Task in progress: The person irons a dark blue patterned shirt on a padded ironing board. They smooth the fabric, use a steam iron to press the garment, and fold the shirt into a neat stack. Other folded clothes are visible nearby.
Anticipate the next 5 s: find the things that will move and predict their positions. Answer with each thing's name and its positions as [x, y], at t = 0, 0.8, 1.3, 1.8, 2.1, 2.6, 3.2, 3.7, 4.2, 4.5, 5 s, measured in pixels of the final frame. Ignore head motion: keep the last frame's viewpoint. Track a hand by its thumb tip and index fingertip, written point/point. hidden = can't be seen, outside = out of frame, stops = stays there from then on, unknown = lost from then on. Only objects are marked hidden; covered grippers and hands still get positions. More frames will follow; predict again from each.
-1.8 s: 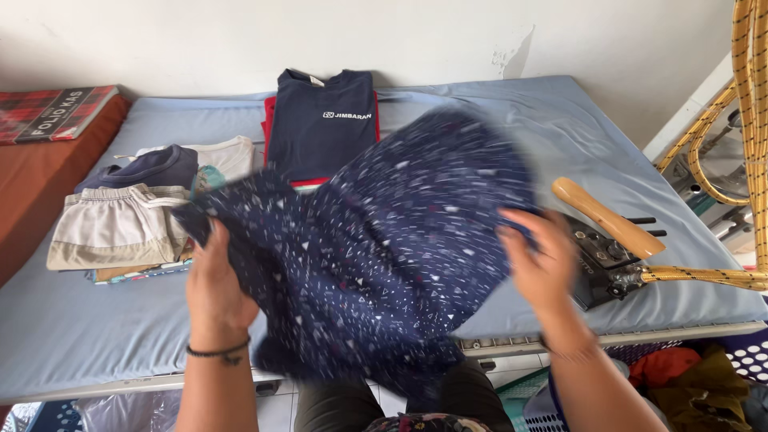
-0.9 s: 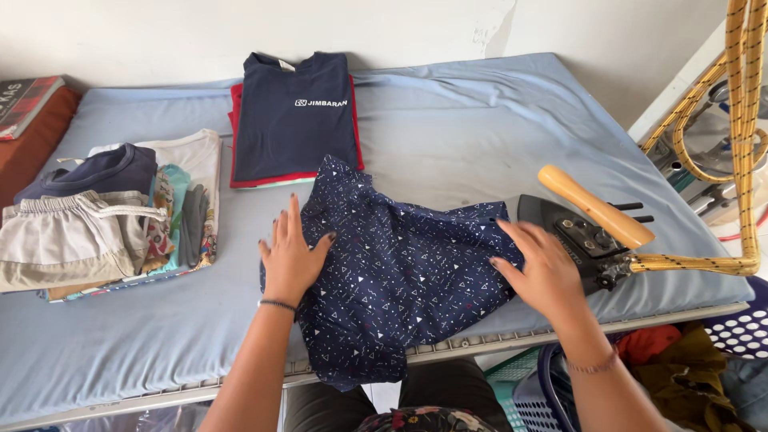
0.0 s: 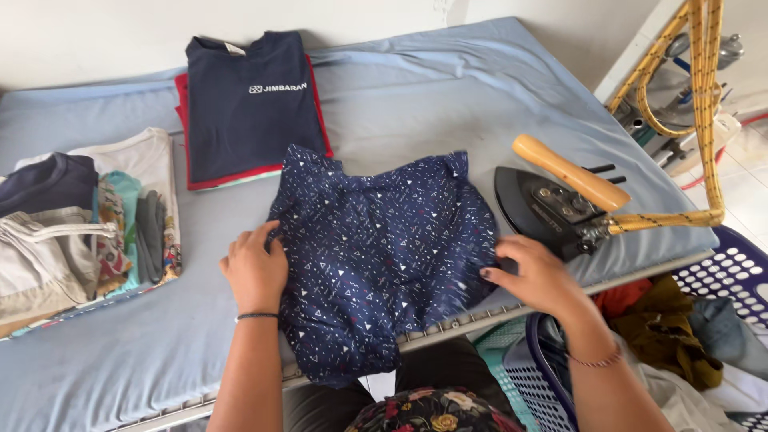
dark blue patterned shirt: [378, 252] [394, 258] [376, 245] [372, 238] stops
black steam iron with wooden handle: [556, 204] [556, 204] [556, 204] [556, 204] [556, 204] [556, 204] [560, 205] [510, 215] [438, 216] [426, 175] [413, 218]
left hand: [276, 242]/[275, 225] [302, 178]/[275, 179] [273, 153]/[271, 147] [273, 153]/[260, 144] [323, 195]/[306, 162] [303, 303]/[275, 266] [303, 306]/[286, 270] [304, 300]/[287, 269] [302, 298]/[286, 268] [300, 298]/[287, 270] [298, 296]/[283, 264]
right hand: [487, 272]/[499, 254] [447, 158]/[441, 134] [421, 153]/[421, 146] [375, 248]/[366, 210] [408, 227]/[413, 194] [494, 269]/[487, 236] [578, 197]/[587, 164] [549, 209]/[548, 171] [462, 198]/[438, 163] [441, 162]/[422, 125] [433, 204]/[400, 175]

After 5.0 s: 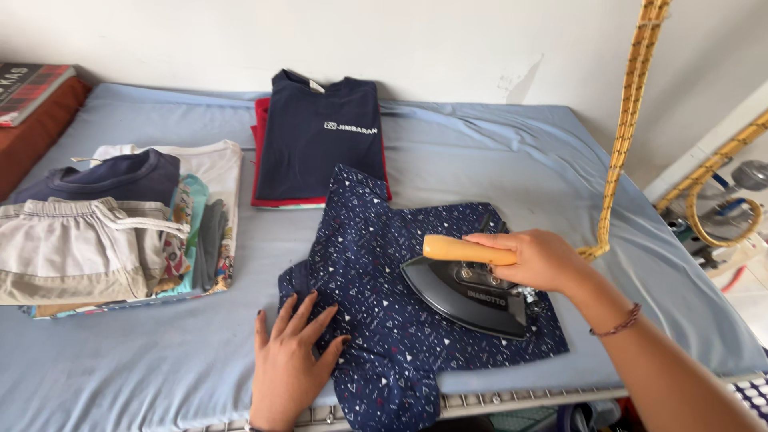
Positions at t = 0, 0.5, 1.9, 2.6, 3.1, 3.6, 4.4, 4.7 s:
black steam iron with wooden handle: [470, 282] [440, 249] [499, 250] [496, 287] [504, 270] [518, 312] [463, 240] [462, 303]
right hand: [492, 272]/[464, 237] [460, 239]/[435, 202] [523, 238]/[514, 206] [520, 281]/[501, 249] [521, 262]/[526, 241] [546, 314]/[553, 286] [464, 223]/[488, 222] [483, 292]/[475, 279]

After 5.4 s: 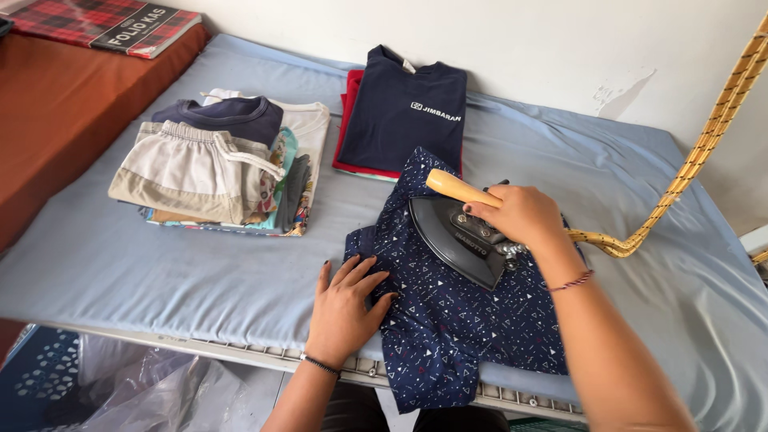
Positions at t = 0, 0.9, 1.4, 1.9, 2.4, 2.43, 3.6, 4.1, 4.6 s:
black steam iron with wooden handle: [462, 228] [444, 238] [494, 291] [419, 274] [507, 296] [509, 296] [506, 278] [523, 240] [543, 305]
left hand: [390, 298]/[384, 275] [381, 293]/[374, 277] [376, 288]/[368, 270] [370, 282]/[350, 238] [377, 256]/[348, 231] [379, 243]/[352, 228] [384, 197]/[377, 200] stops
right hand: [465, 210]/[490, 211] [454, 223]/[473, 218] [508, 285]/[522, 261] [425, 261]/[454, 247] [516, 287]/[542, 271] [517, 287]/[543, 271] [516, 271]/[542, 263] [528, 223]/[552, 224] [562, 302]/[585, 290]

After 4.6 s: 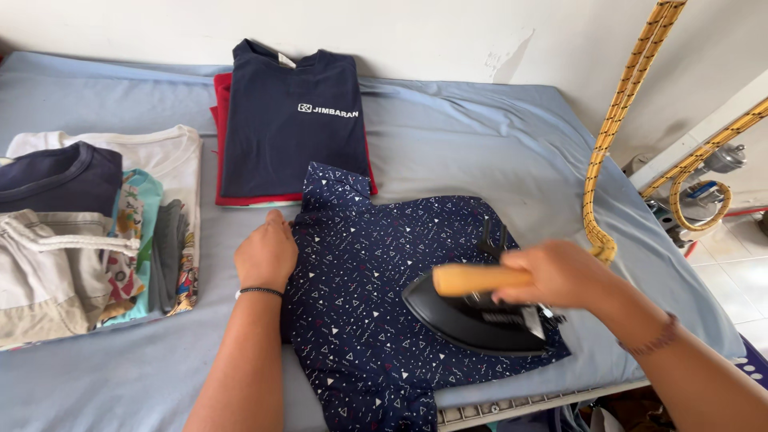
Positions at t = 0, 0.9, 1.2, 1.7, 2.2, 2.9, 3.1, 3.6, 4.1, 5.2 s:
black steam iron with wooden handle: [480, 305] [480, 253] [514, 323] [466, 262] [448, 287] [397, 280] [396, 291] [404, 366] [365, 305] [373, 252]
left hand: [285, 223]/[278, 226] [358, 264]/[362, 231] [359, 265]/[364, 234] [359, 266]/[362, 234] [350, 257]/[363, 233] [344, 247]/[359, 229] [343, 249]/[357, 226] [319, 247]/[316, 209] [300, 245]/[295, 213] [294, 241]/[296, 211]
right hand: [497, 299]/[516, 279] [496, 245]/[517, 228] [546, 330]/[561, 296] [474, 247]/[504, 239] [466, 281]/[480, 256] [406, 268]/[437, 249] [412, 286]/[435, 261] [426, 372]/[434, 322] [376, 302]/[409, 274] [372, 242]/[403, 229]

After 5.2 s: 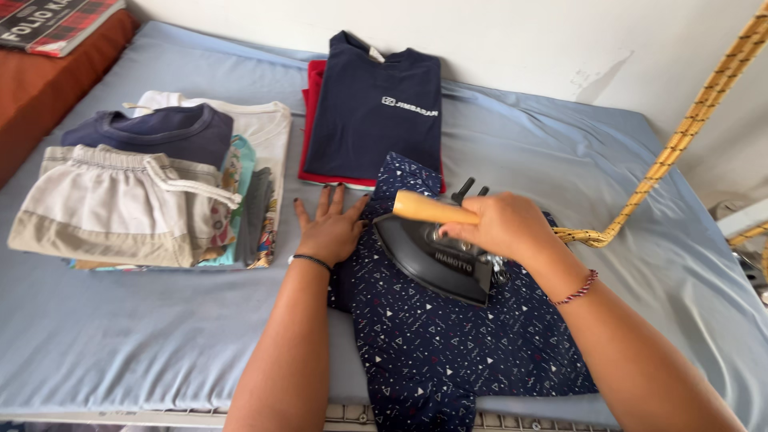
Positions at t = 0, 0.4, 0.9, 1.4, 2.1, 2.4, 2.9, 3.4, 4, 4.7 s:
black steam iron with wooden handle: [439, 245] [494, 333] [529, 248] [541, 296] [536, 286] [522, 278] [463, 402] [445, 322] [451, 321] [416, 253]
left hand: [360, 222]/[365, 195] [359, 224]/[364, 198] [359, 228]/[363, 201] [357, 227]/[359, 200] [401, 338]/[408, 296] [375, 388]/[372, 342] [366, 396]/[366, 338] [362, 386]/[363, 329] [361, 385]/[367, 345] [360, 385]/[366, 346]
right hand: [442, 235]/[472, 228] [508, 339]/[530, 311] [537, 234]/[562, 230] [561, 294]/[578, 276] [543, 271]/[573, 263] [530, 262]/[556, 253] [488, 401]/[502, 361] [453, 302]/[490, 287] [459, 308]/[492, 295] [414, 231]/[445, 224]

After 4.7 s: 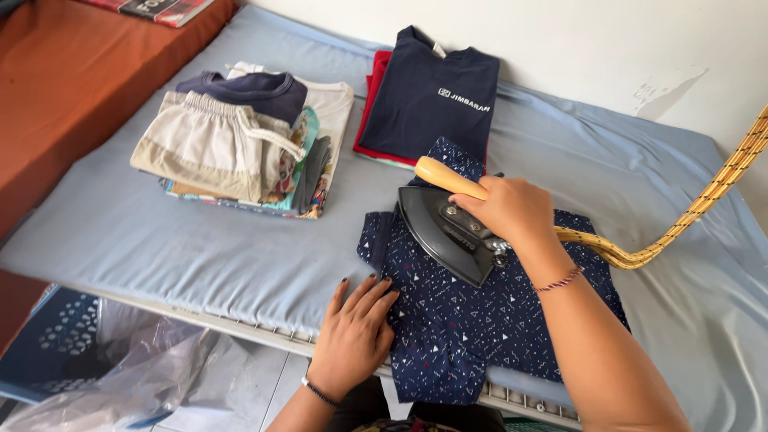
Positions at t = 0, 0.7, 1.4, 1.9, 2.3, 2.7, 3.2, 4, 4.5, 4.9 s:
dark blue patterned shirt: [490, 283] [490, 283] [490, 283] [483, 289] [474, 290] [476, 291] [486, 303] stops
black steam iron with wooden handle: [450, 222] [528, 320] [678, 336] [692, 343] stops
left hand: [383, 323]/[394, 292] [378, 317]/[390, 289] [374, 321]/[388, 293] [451, 175]/[444, 147] [430, 176]/[419, 153] [426, 171]/[426, 168] [411, 223]/[424, 224] [455, 259]/[458, 230] [458, 266]/[443, 222] [458, 268]/[443, 221]
right hand: [451, 201]/[481, 201] [540, 314]/[579, 310] [692, 317]/[734, 340] [547, 240]/[551, 220] [556, 234]/[558, 209] [565, 233]/[562, 229] [585, 272]/[582, 266] [489, 278]/[506, 241] [541, 265]/[567, 244] [723, 320]/outside

